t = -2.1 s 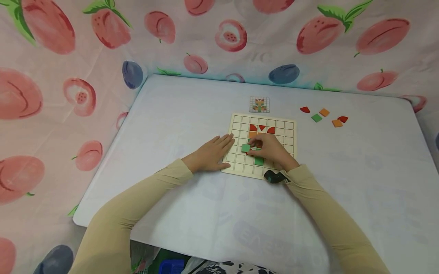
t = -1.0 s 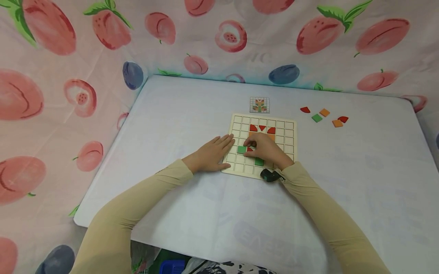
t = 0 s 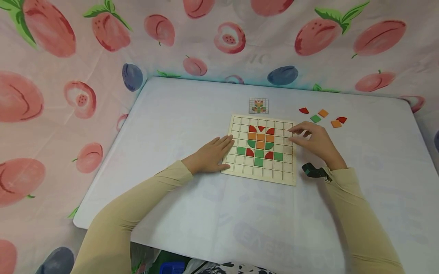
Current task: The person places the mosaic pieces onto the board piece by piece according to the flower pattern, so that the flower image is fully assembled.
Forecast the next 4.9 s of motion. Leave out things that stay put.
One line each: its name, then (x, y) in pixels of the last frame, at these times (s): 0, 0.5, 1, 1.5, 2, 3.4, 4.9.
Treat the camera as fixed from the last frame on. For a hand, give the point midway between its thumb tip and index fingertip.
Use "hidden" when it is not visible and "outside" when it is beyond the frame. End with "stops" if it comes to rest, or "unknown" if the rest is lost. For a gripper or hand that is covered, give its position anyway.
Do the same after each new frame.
green square tile: (316, 119) (316, 119) (316, 119) (315, 118) (315, 119) (299, 133) (259, 171)
right hand: (290, 135) (318, 122) (318, 120) (317, 121) (317, 121) (303, 134) (261, 173)

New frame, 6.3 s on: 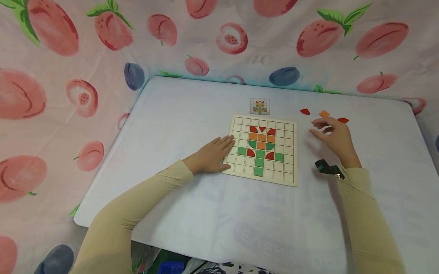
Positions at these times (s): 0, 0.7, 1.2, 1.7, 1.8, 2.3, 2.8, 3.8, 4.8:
orange square tile: (324, 114) (324, 114) (325, 115) (325, 114) (323, 113) (298, 132) (272, 160) (270, 164) (269, 164)
right hand: (311, 127) (327, 114) (327, 117) (326, 115) (325, 115) (302, 134) (275, 161) stops

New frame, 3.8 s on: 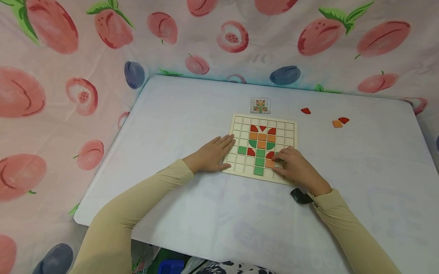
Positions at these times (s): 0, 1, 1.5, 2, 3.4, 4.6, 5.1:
orange square tile: (338, 124) (338, 124) (338, 124) (338, 124) (335, 126) (300, 139) (265, 152)
right hand: (274, 165) (274, 163) (329, 129) (339, 126) (338, 128) (303, 141) (268, 154)

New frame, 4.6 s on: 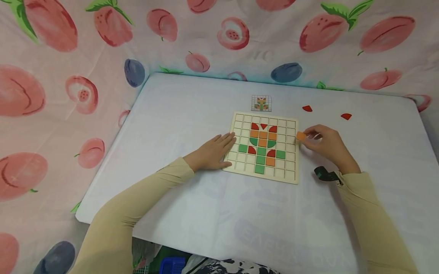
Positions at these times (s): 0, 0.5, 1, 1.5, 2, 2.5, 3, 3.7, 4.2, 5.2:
orange square tile: (301, 137) (266, 150) (253, 157) stops
red quarter-circle tile: (307, 108) (307, 108) (307, 108) (307, 108) (307, 108) (307, 108) (307, 108) (307, 110) (311, 111) (275, 129)
right hand: (304, 139) (269, 153) (256, 159) (254, 161) (253, 160) (277, 140) (311, 111) (309, 111) (312, 114) (277, 132)

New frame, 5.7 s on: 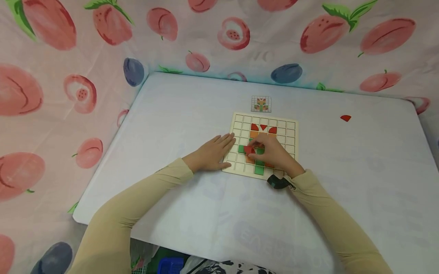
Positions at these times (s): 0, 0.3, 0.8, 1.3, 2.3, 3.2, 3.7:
red quarter-circle tile: (248, 150) (243, 156) stops
right hand: (249, 152) (244, 157) (243, 159) (244, 159) (299, 127) (342, 114) (344, 120)

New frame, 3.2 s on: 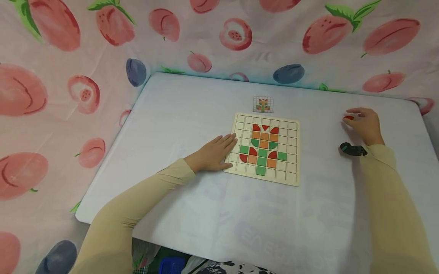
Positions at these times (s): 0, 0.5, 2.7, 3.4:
red quarter-circle tile: (348, 118) (346, 119) (284, 162) hidden
right hand: (344, 115) (346, 121) (286, 163) unknown

